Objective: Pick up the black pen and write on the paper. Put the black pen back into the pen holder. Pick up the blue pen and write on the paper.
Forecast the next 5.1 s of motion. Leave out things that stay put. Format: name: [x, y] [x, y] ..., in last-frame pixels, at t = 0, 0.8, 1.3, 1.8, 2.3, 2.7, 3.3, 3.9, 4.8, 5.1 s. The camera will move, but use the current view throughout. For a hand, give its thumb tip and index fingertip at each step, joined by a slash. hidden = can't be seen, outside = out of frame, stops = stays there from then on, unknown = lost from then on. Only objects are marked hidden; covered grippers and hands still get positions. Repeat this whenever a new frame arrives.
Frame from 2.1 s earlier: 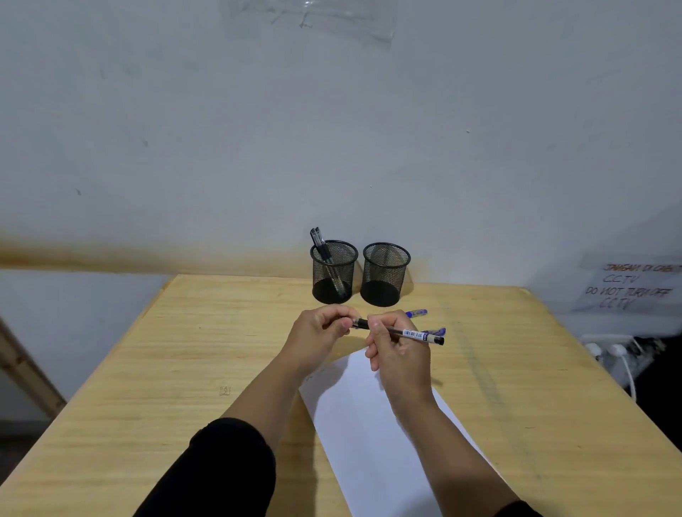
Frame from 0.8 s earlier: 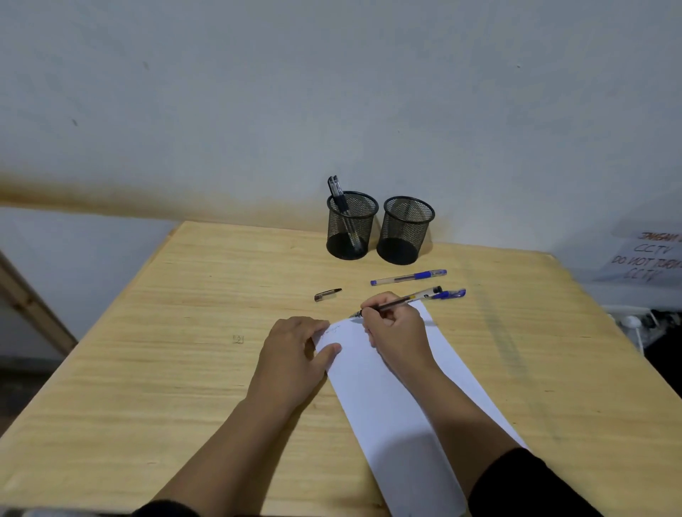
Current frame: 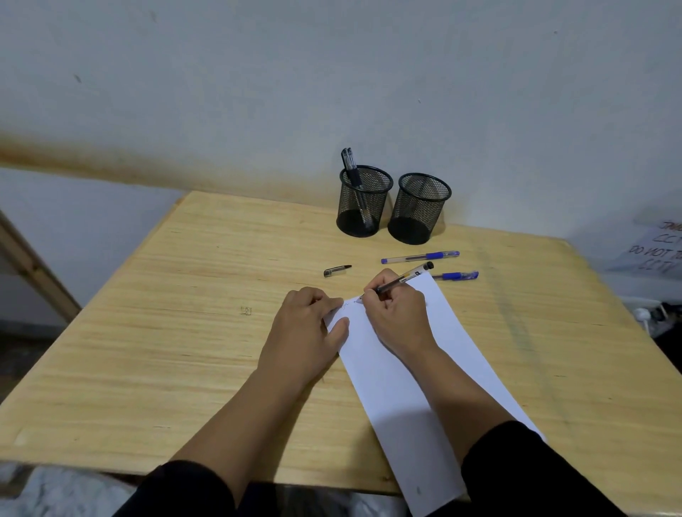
black pen: [396, 282] [397, 281] [399, 281] [423, 254] [415, 234] [419, 242] [387, 255] [409, 168] [358, 190] [357, 193]
black pen cap: [337, 271] [337, 271] [337, 271] [340, 257] [358, 241] [367, 246] [335, 232] [414, 115] [342, 156] [342, 164]
left hand: [344, 313]/[341, 292] [343, 313]/[340, 292] [338, 303]/[336, 287] [340, 257]/[342, 256] [358, 242]/[368, 237] [357, 245]/[372, 244] [327, 230]/[339, 227] [364, 168]/[350, 147] [364, 188]/[353, 167] [357, 196]/[338, 179]
right hand: [371, 286]/[367, 292] [372, 285]/[369, 291] [373, 285]/[371, 290] [393, 248]/[390, 248] [391, 232]/[394, 235] [389, 236]/[394, 244] [406, 246]/[403, 249] [405, 158]/[407, 161] [360, 175]/[362, 173] [375, 181]/[377, 167]

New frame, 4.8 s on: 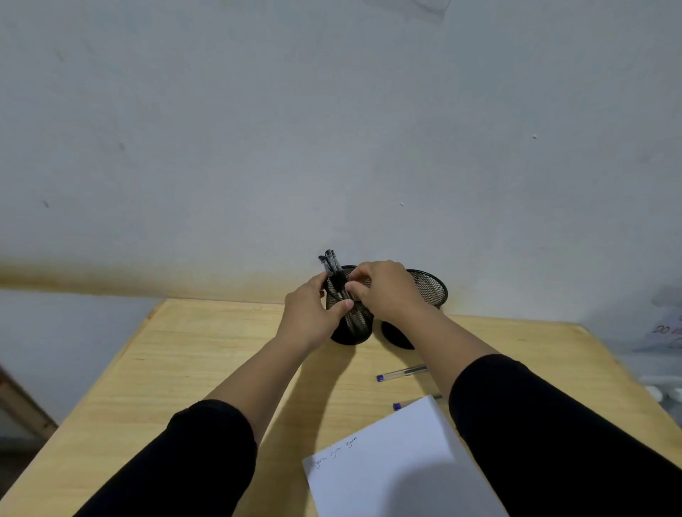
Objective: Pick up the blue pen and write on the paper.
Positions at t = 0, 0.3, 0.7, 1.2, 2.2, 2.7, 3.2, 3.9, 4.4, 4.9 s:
blue pen: [426, 399] [426, 399] [426, 399] [451, 394] [480, 359] [393, 381] [411, 382] [427, 385] [425, 386] [464, 397]
blue pen cap: hidden hidden hidden hidden [503, 333] [338, 361] [344, 380] [361, 376] [356, 376] [328, 408]
left hand: [351, 299]/[338, 272] [344, 310]/[322, 289] [403, 348]/[398, 318] [445, 393]/[438, 387] [443, 340]/[442, 326] [334, 356]/[340, 345] [345, 376]/[360, 374] [360, 376]/[373, 370] [358, 375]/[372, 376] [325, 403]/[334, 403]
right hand: [347, 282]/[349, 275] [362, 292]/[364, 272] [433, 338]/[429, 306] [474, 393]/[464, 371] [474, 343]/[475, 351] [407, 387]/[400, 382] [391, 367]/[391, 380] [406, 372]/[405, 385] [400, 374]/[402, 389] [437, 374]/[424, 374]

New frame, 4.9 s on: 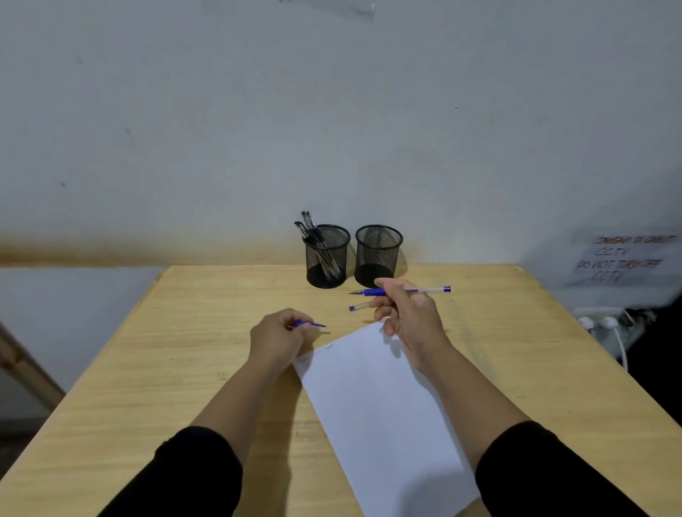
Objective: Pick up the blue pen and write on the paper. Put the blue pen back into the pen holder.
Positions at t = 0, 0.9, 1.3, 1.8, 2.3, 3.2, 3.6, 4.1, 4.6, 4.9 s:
blue pen: [401, 291] [373, 316] [373, 318] [368, 320] [371, 319] [371, 319] [390, 311] [376, 293] stops
blue pen cap: [308, 323] [304, 325] [304, 325] [304, 325] [304, 325] [304, 325] [304, 326] [316, 315] [329, 307] [330, 306]
left hand: [306, 320]/[313, 320] [324, 365]/[325, 349] [324, 362]/[326, 346] [324, 364]/[325, 348] [326, 362]/[325, 343] [326, 359]/[323, 341] [301, 333]/[299, 316] [304, 315]/[314, 314] [320, 306]/[329, 305] [323, 305]/[334, 304]
right hand: [385, 284]/[375, 284] [350, 328]/[344, 327] [352, 330]/[348, 337] [345, 330]/[344, 334] [347, 329]/[346, 335] [348, 329]/[349, 332] [362, 317]/[358, 321] [355, 290]/[353, 298] [356, 292]/[358, 295] [350, 292]/[354, 295]

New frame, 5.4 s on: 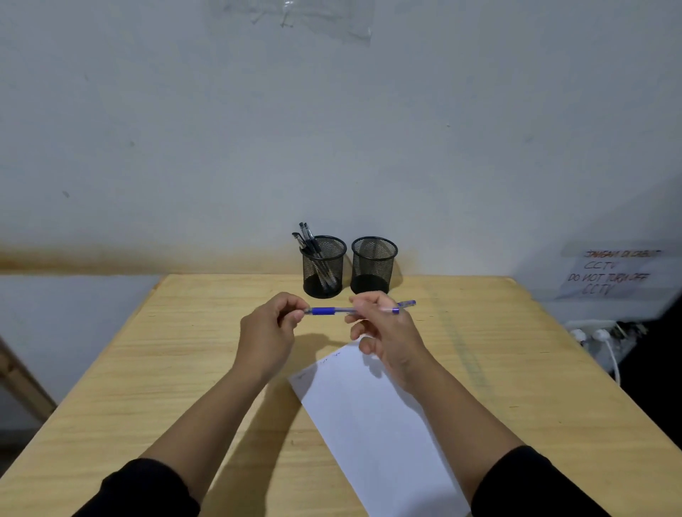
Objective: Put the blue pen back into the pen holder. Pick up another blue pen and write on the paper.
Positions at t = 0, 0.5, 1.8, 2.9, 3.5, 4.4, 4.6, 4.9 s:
blue pen: [347, 310] [375, 299] [380, 259] stops
blue pen cap: [304, 311] [354, 259] [399, 242] stops
blue pen: [397, 306] [397, 306] [397, 306] [405, 271] [369, 324] [364, 310] [361, 309] [411, 318]
blue pen cap: [408, 304] [408, 304] [408, 304] [423, 266] [334, 290] [318, 301] [313, 296] [245, 304]
left hand: [297, 309]/[310, 310] [349, 254]/[356, 235] [384, 259]/[350, 245] [380, 288]/[384, 285] [330, 289]/[335, 283] [324, 293]/[330, 290] [318, 292]/[325, 286] [241, 289]/[247, 293]
right hand: [352, 303]/[347, 304] [369, 288]/[363, 287] [400, 242]/[403, 239] [395, 278]/[393, 272] [356, 312]/[346, 315] [347, 298]/[342, 299] [344, 296]/[343, 305] [387, 300]/[386, 313]

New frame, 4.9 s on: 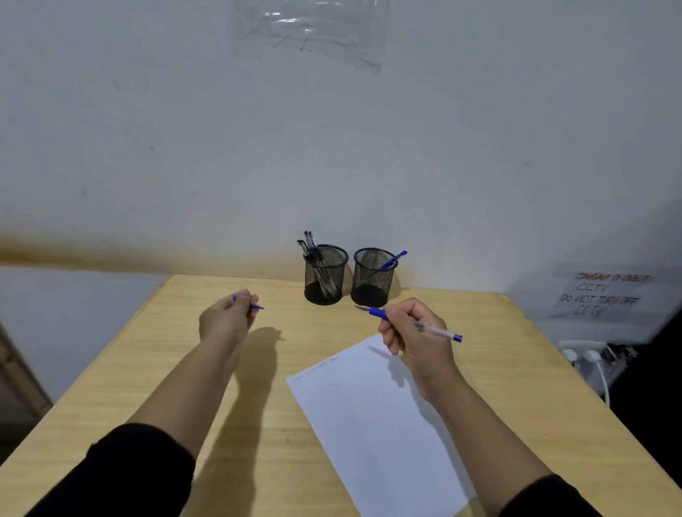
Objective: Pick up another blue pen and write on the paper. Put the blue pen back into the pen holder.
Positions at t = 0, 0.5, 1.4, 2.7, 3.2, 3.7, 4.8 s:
blue pen: [408, 323] [392, 335] [382, 332] [377, 335] stops
blue pen cap: [250, 305] [291, 338] [297, 346] [297, 346] [297, 346] [297, 346] [310, 331]
left hand: [247, 291]/[253, 294] [296, 331]/[290, 325] [337, 362]/[333, 347] [336, 362]/[333, 349] [336, 363]/[333, 347] [336, 361]/[332, 345] [300, 319]/[307, 316]
right hand: [386, 307]/[385, 319] [371, 322]/[367, 326] [354, 340]/[349, 342] [353, 343]/[353, 351] [353, 341]/[353, 348] [355, 341]/[356, 348] [355, 333]/[350, 329]

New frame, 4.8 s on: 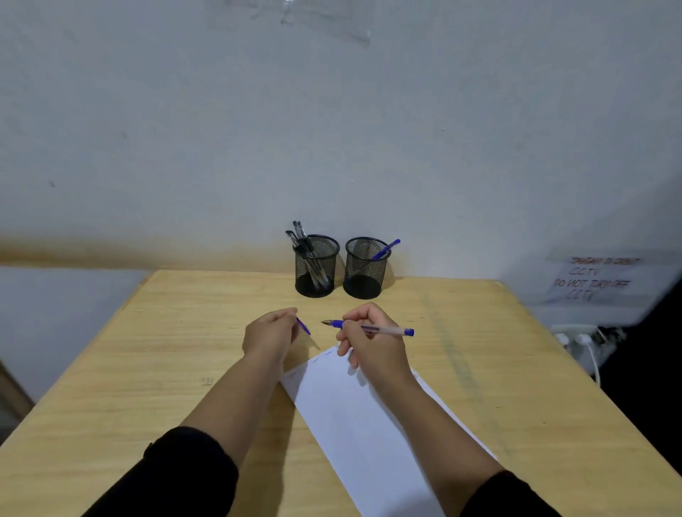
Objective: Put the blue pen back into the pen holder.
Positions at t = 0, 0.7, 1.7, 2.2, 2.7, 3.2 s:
blue pen: [368, 327] [361, 324] [342, 331] [414, 221] [388, 239] [375, 258]
blue pen cap: [302, 325] [319, 314] [321, 286] [427, 198] [402, 217] [393, 239]
left hand: [290, 313]/[298, 310] [316, 306]/[318, 306] [313, 279]/[319, 268] [370, 247]/[353, 243] [375, 252]/[347, 244] [375, 254]/[343, 244]
right hand: [348, 327]/[343, 323] [341, 322]/[346, 323] [332, 311]/[327, 312] [412, 215]/[414, 220] [391, 227]/[392, 232] [388, 236]/[388, 236]

